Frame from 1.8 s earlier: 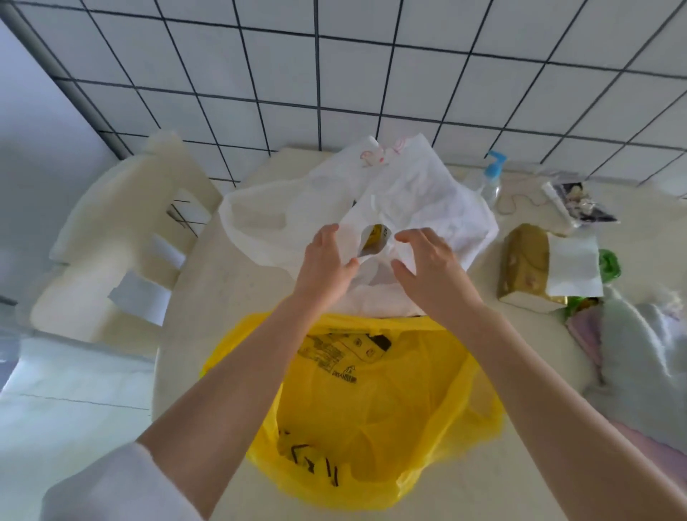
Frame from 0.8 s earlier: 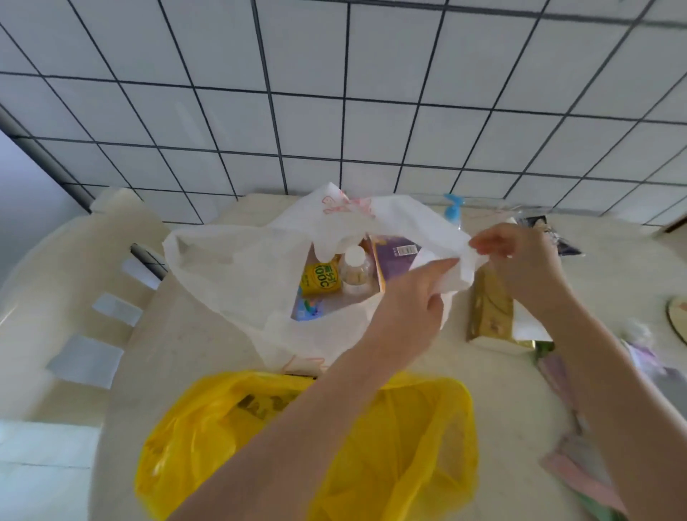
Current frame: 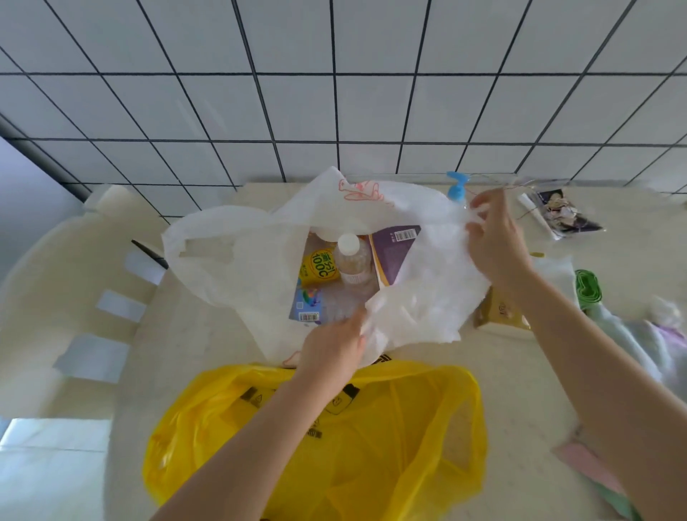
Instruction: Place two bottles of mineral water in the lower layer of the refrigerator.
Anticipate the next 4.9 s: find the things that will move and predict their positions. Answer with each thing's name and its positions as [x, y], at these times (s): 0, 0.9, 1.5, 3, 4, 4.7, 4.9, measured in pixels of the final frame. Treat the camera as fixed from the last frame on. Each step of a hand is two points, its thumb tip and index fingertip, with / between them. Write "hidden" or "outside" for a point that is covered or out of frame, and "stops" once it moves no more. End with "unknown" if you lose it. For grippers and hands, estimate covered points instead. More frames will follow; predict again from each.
white plastic shopping bag: [338, 274] [363, 293] [361, 292] [362, 276] [356, 274] [365, 275] [370, 279]
clear water bottle with red and white label: hidden hidden hidden hidden [311, 212] [325, 195] [328, 191]
left hand: [366, 325]/[365, 300] [293, 294]/[321, 233] [293, 334]/[302, 321] [284, 231]/[278, 203] [295, 229]/[301, 204] [320, 218]/[324, 175] [331, 191]/[333, 173]
right hand: [477, 222]/[470, 205] [393, 250]/[407, 210] [385, 251]/[396, 219] [434, 224]/[425, 205] [373, 252]/[377, 211] [339, 247]/[343, 229] [338, 245]/[343, 230]

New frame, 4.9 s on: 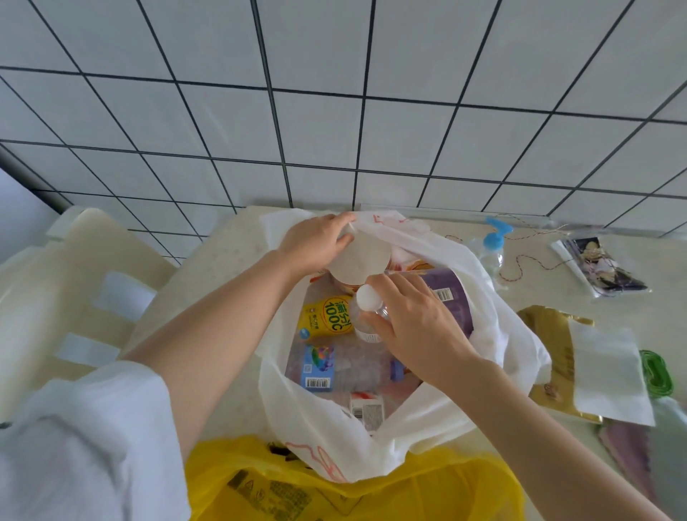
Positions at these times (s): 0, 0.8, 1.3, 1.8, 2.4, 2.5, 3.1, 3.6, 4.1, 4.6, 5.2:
white plastic shopping bag: [392, 338] [376, 344] [376, 344] [376, 344] [376, 344] [376, 344] [376, 344] [376, 344] hidden hidden hidden
clear water bottle with red and white label: [348, 231] [308, 280] [264, 303] outside outside outside outside hidden hidden hidden hidden
clear water bottle with white label and black text: [369, 316] [358, 318] [365, 307] outside outside outside outside hidden hidden hidden hidden
left hand: [352, 233]/[354, 211] [323, 278]/[319, 255] [270, 258]/[252, 242] outside/[227, 502] outside outside outside unknown
right hand: [365, 313]/[371, 291] [344, 324]/[352, 299] [374, 291]/[384, 261] outside outside outside outside unknown

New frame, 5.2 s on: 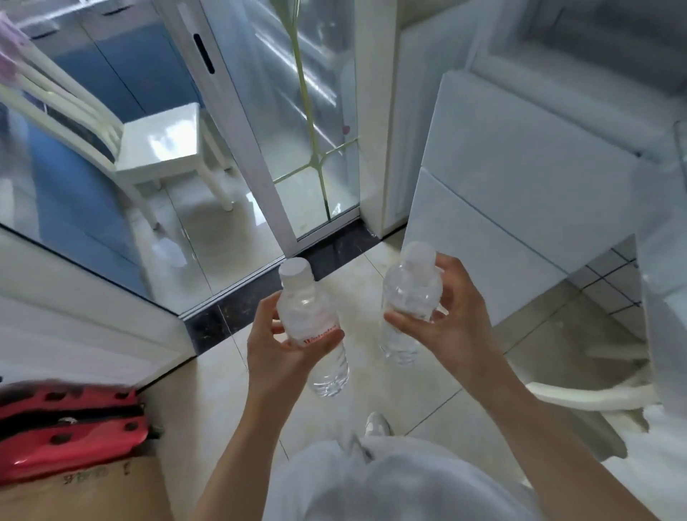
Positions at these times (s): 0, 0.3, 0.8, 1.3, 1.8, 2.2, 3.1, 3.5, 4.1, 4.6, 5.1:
clear water bottle with red and white label: [312, 330] [349, 235] [427, 119] outside outside outside outside outside outside outside hidden
clear water bottle with white label and black text: [409, 304] [439, 217] [497, 104] outside outside outside outside outside outside outside hidden
left hand: [342, 337]/[299, 296] [375, 230]/[347, 189] [443, 99]/[441, 60] outside outside outside outside outside outside [534, 120]/[539, 122] [401, 320]/[404, 330]
right hand: [384, 319]/[414, 260] [415, 205]/[456, 164] [472, 77]/[523, 42] outside outside outside outside outside outside [527, 153]/[549, 151] [391, 335]/[406, 344]

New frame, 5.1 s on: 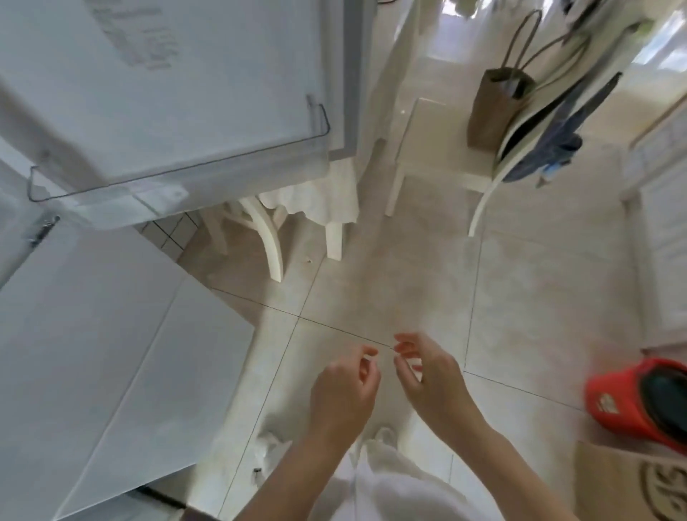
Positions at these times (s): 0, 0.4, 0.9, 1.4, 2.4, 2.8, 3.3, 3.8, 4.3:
clear water bottle with red and white label: hidden hidden hidden hidden [254, 22] [254, 22] [254, 22] [255, 30] [258, 38]
left hand: [373, 359]/[377, 351] [432, 292]/[433, 289] [428, 163]/[430, 161] [419, 104]/[417, 104] [289, 18]/[284, 20] [256, 9]/[251, 11] [234, 44]/[224, 42] [241, 49]/[228, 43] [251, 41]/[233, 44]
right hand: [395, 357]/[390, 339] [480, 307]/[476, 293] [469, 152]/[464, 145] [457, 90]/[449, 89] outside/[305, 2] outside [251, 37]/[241, 38] [266, 38]/[251, 34] [267, 44]/[254, 39]

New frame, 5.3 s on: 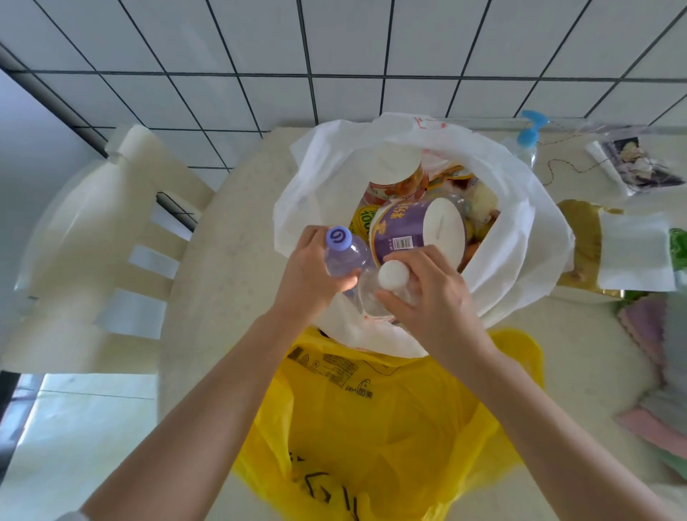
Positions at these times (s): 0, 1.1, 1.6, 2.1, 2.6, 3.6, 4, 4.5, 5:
blue-tinted water bottle with blue cap: [348, 258] [357, 260] [263, 447] outside outside outside outside outside outside
clear water bottle with red and white label: [384, 292] [426, 294] outside outside hidden hidden hidden hidden outside
left hand: [358, 275]/[342, 240] [377, 276]/[353, 244] [330, 455]/[251, 389] outside outside outside outside outside outside
right hand: [374, 290]/[388, 263] [403, 320]/[422, 280] [366, 482]/[414, 384] outside outside outside outside outside outside

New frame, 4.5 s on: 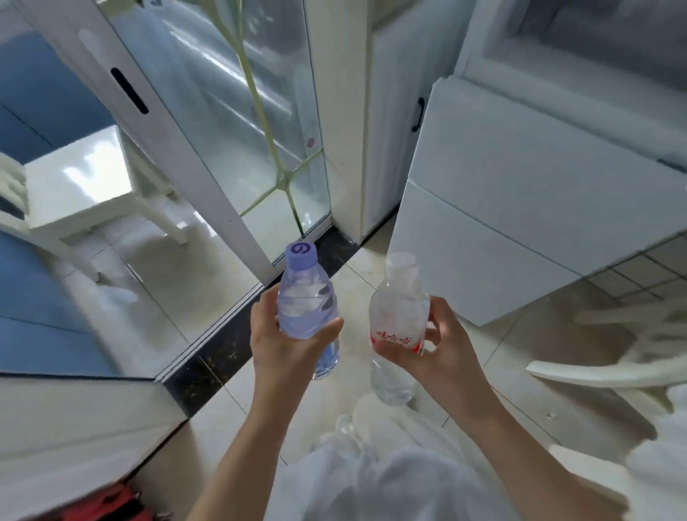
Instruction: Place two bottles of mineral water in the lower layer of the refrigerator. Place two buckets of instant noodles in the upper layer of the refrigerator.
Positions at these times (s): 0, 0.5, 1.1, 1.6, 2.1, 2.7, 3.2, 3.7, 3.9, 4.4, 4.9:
blue-tinted water bottle with blue cap: [308, 309] [404, 146] outside outside outside outside outside outside outside outside outside
clear water bottle with red and white label: [397, 331] [490, 132] outside outside outside outside outside outside outside outside outside
left hand: [344, 323]/[299, 286] [435, 152]/[402, 115] outside outside outside outside outside outside outside outside [574, 124]/[600, 116]
right hand: [372, 346]/[403, 300] [467, 140]/[496, 120] outside outside outside outside outside outside outside outside [576, 145]/[597, 142]

